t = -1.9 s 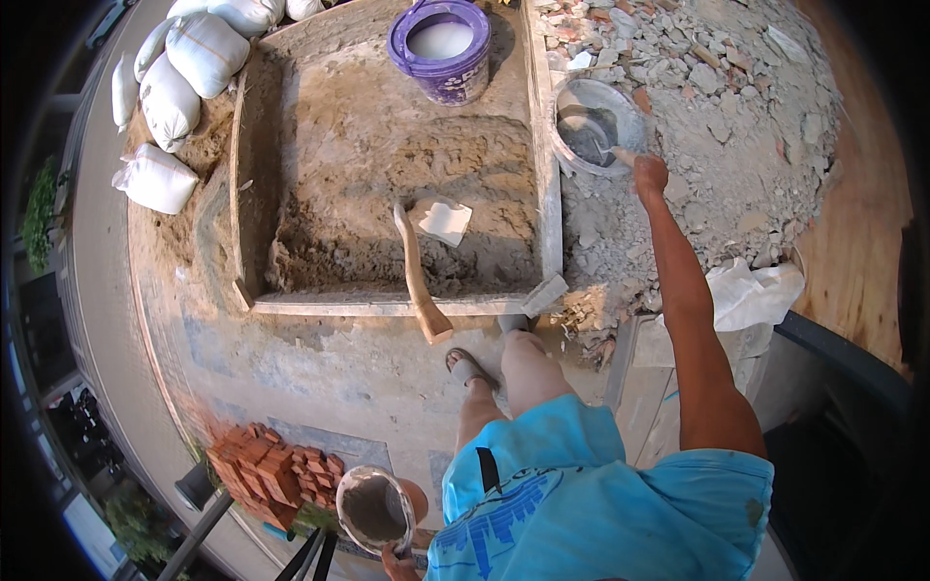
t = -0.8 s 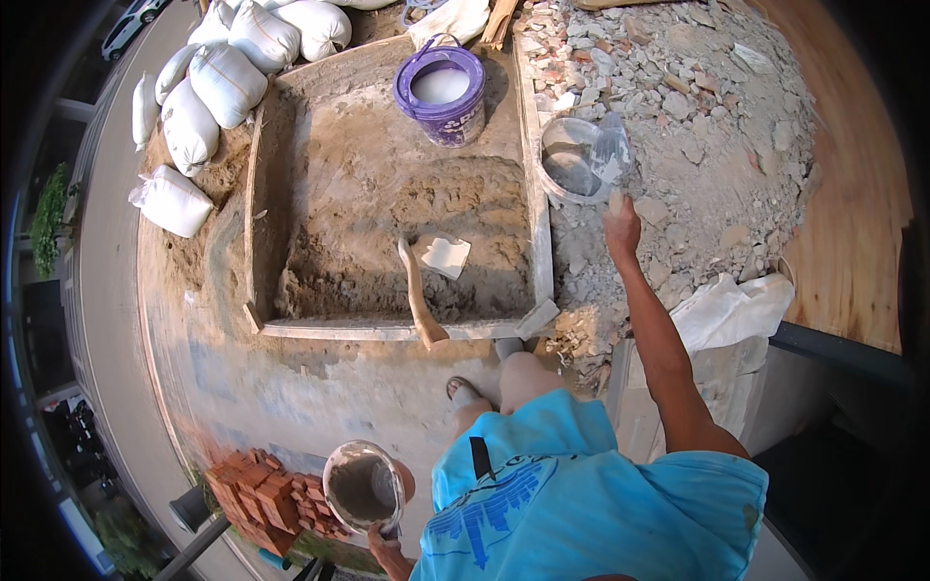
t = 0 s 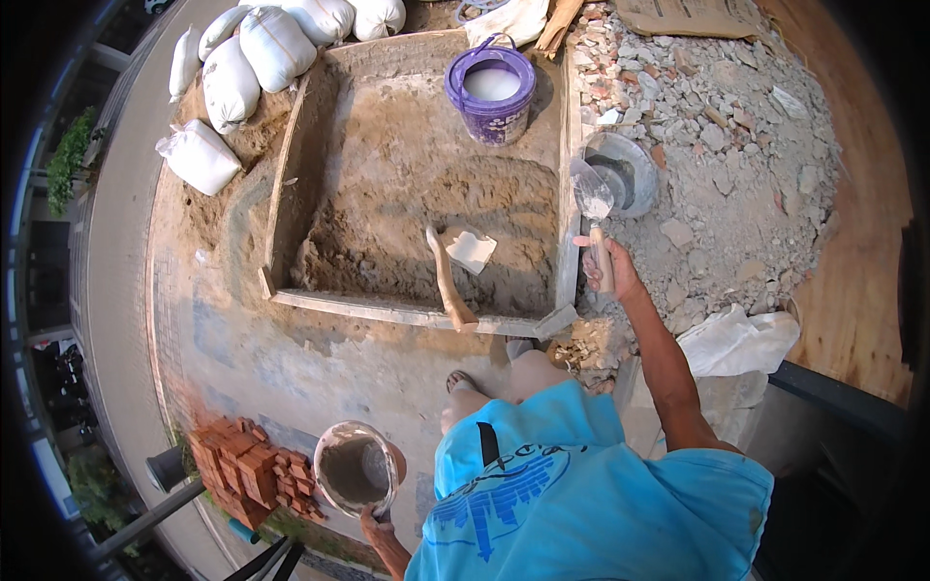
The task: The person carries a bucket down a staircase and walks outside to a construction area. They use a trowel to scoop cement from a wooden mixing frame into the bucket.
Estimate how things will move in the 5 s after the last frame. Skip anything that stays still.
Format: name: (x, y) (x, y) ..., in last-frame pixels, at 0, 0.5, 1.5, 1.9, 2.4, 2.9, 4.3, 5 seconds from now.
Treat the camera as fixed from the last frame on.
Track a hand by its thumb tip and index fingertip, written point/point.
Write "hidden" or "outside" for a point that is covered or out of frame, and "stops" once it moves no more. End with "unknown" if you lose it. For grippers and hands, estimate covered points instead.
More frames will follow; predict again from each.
cement-stained pinkish bucket: (357, 469) (335, 442) (283, 401) (269, 376) (253, 402) (233, 406) (202, 180) (273, 100)
trowel with wooden handle: (596, 215) (556, 243) (565, 324) (594, 276) (494, 267) (479, 274) (461, 179) (453, 123)
left hand: (371, 508)/(372, 504) (342, 477)/(343, 474) (284, 438)/(285, 437) (265, 409)/(265, 407) (251, 427)/(253, 429) (233, 434)/(235, 436) (181, 212)/(186, 214) (241, 125)/(248, 119)
right hand: (609, 235)/(581, 240) (573, 283)/(541, 274) (569, 355)/(571, 355) (586, 317)/(591, 315) (484, 295)/(489, 297) (463, 299)/(474, 297) (439, 201)/(444, 204) (422, 146)/(429, 146)

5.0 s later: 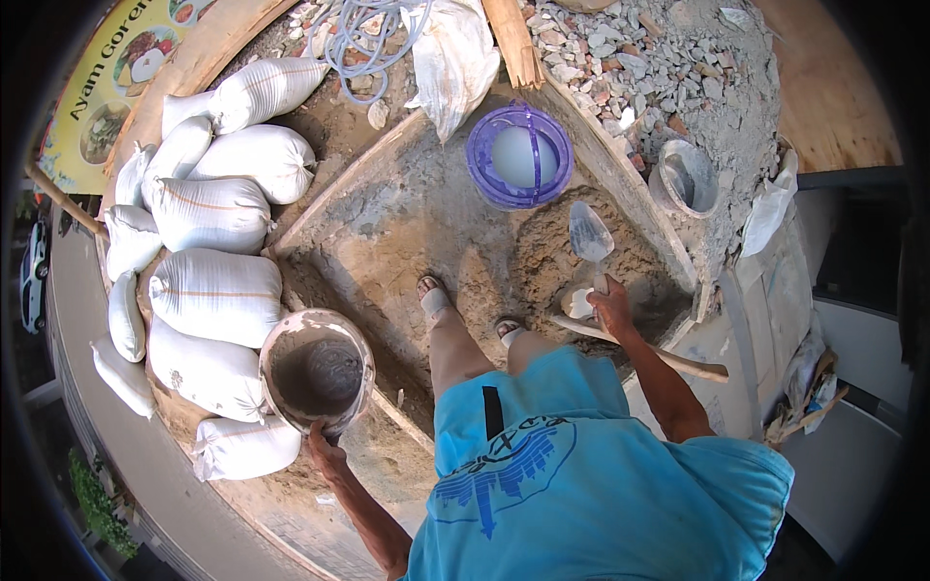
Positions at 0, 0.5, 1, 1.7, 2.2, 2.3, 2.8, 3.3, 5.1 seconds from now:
cement-stained pinkish bucket: (317, 372) (329, 273) (343, 235) (381, 211) (384, 208) (382, 204) (381, 203) (387, 218) (415, 209)
trowel with wooden handle: (593, 248) (484, 189) (510, 132) (559, 156) (560, 137) (551, 143) (579, 140) (582, 128) (581, 132)
left hand: (325, 431)/(321, 418) (304, 314)/(300, 315) (315, 284)/(312, 274) (351, 236)/(348, 240) (355, 234)/(351, 237) (356, 231)/(354, 230) (356, 231)/(352, 233) (361, 245)/(355, 251) (391, 227)/(384, 230)
right hand: (591, 293)/(592, 288) (501, 235)/(510, 216) (526, 170)/(533, 156) (560, 186)/(561, 186) (568, 169)/(568, 170) (559, 176)/(561, 177) (570, 183)/(571, 180) (570, 161)/(583, 157) (573, 158)/(574, 159)

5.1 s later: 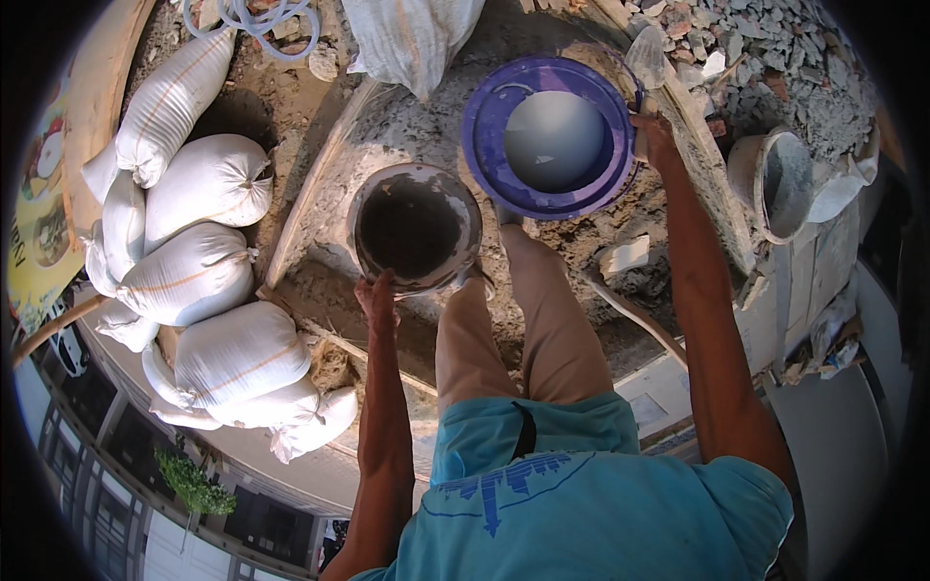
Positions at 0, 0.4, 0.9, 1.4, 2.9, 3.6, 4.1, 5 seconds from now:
cement-stained pinkish bucket: (414, 228) (415, 227) (405, 239) (373, 244) (343, 244) (351, 253) (350, 256) (350, 270)
trowel with wooden handle: (645, 76) (643, 72) (695, 115) (566, 195) (419, 293) (344, 253) (329, 286) (312, 229)
left hand: (391, 271)/(384, 268) (394, 269)/(386, 263) (383, 280)/(377, 271) (353, 299)/(353, 297) (325, 310)/(327, 297) (334, 318)/(332, 301) (331, 326)/(333, 304) (317, 318)/(315, 320)
right hand: (632, 119)/(632, 114) (634, 119)/(632, 115) (662, 157)/(672, 157) (568, 257)/(571, 243) (516, 318)/(463, 297) (477, 296)/(404, 267) (437, 307)/(379, 287) (432, 251)/(357, 240)

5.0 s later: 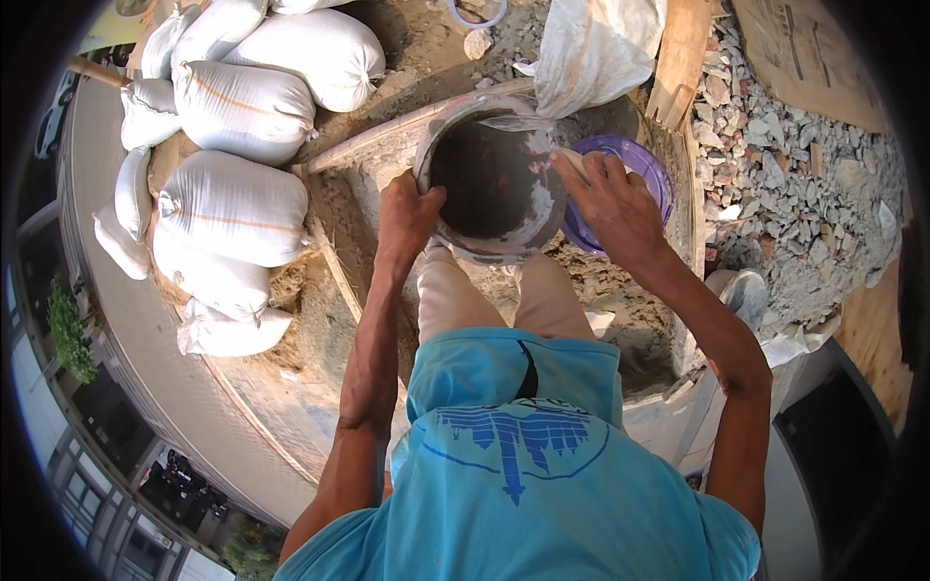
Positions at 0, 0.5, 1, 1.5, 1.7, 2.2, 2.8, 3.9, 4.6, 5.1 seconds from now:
cement-stained pinkish bucket: (491, 177) (474, 175) (485, 189) (466, 180) (477, 184) (484, 183) (492, 180) (495, 167) (467, 147) (407, 110)
trowel with wooden handle: (535, 131) (524, 143) (523, 202) (518, 190) (507, 185) (524, 197) (548, 186) (566, 201) (546, 186) (480, 129)
left hand: (437, 191)/(422, 195) (423, 189)/(410, 194) (436, 194)/(425, 186) (420, 206)/(417, 205) (429, 208)/(424, 205) (434, 205)/(427, 203) (438, 201)/(428, 200) (435, 196)/(428, 195) (416, 185)/(411, 182) (380, 146)/(373, 147)
right hand: (591, 192)/(569, 156) (580, 197)/(562, 164) (566, 228)/(551, 209) (591, 246)/(563, 210) (588, 243)/(558, 209) (589, 244)/(563, 215) (617, 244)/(595, 201) (633, 265)/(576, 269) (603, 263)/(590, 226) (552, 188)/(532, 140)

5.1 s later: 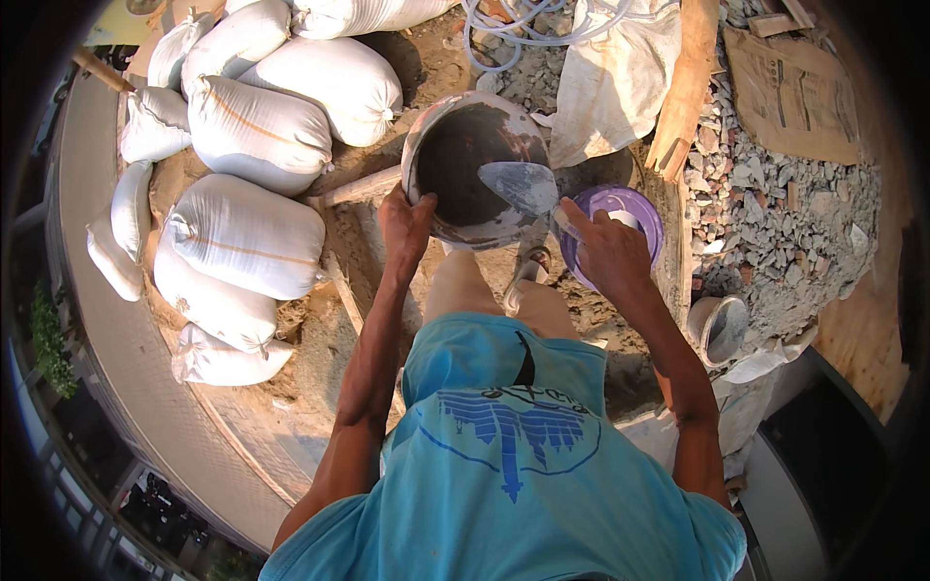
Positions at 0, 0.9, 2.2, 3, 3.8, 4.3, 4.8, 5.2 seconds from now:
cement-stained pinkish bucket: (475, 170) (390, 134) (612, 228) (629, 251) stops
trowel with wooden handle: (530, 190) (529, 166) (600, 364) (573, 395) (606, 331) (624, 300) (642, 240) (653, 218)
left hand: (433, 196)/(421, 194) (359, 178)/(356, 185) (555, 211)/(551, 203) (588, 235)/(586, 228) (418, 215)/(416, 213) (353, 181)/(350, 181) (316, 256)/(313, 257) (326, 244)/(326, 249)
right hand: (589, 246)/(575, 204) (605, 226)/(588, 186) (563, 381)/(557, 387) (541, 413)/(535, 410) (581, 364)/(571, 358) (585, 324)/(583, 323) (612, 271)/(608, 271) (621, 251)/(620, 246)

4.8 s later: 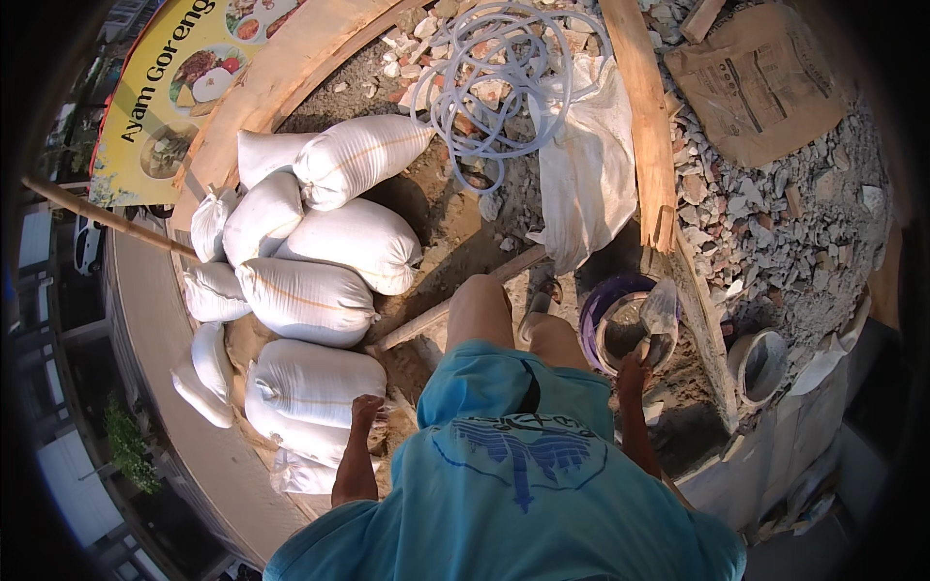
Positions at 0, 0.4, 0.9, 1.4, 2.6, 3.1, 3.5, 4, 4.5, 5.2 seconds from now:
trowel with wooden handle: (655, 320) (662, 295) (625, 262) (602, 159) (548, 127) (532, 73) (432, 40) outside outside outside
left hand: (381, 400)/(379, 400) (386, 391)/(387, 394) (363, 280)/(364, 282) (296, 242)/(297, 245) (333, 115)/(337, 119) (345, 67)/(350, 70) (410, 43)/(425, 55) outside/(424, 5) outside outside
right hand: (632, 358)/(630, 358) (637, 338)/(637, 331) (603, 304)/(605, 311) (575, 204)/(573, 210) (534, 155)/(527, 168) (514, 102)/(513, 110) (433, 56)/(448, 47) (452, 25)/(466, 13) (570, 126)/(571, 117) (427, 105)/(443, 106)

